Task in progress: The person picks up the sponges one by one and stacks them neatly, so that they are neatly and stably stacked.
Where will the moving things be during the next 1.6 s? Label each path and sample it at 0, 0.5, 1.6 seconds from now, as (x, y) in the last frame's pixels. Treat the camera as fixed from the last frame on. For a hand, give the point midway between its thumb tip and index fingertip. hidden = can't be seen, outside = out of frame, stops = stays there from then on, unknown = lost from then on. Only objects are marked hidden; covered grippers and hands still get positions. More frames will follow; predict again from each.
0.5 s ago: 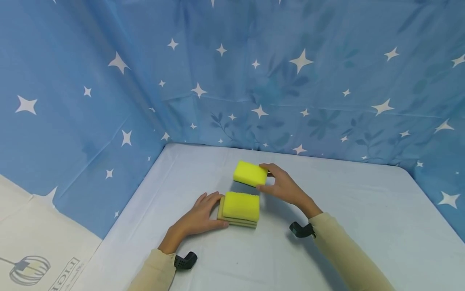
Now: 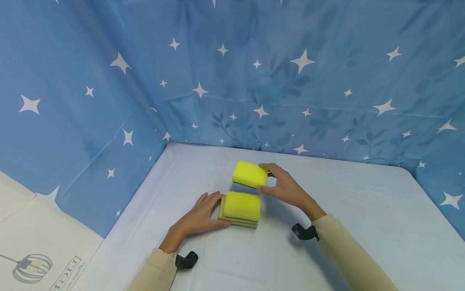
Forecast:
yellow sponge: (250, 175) (248, 180) (245, 195)
right hand: (261, 176) (260, 183) (255, 197)

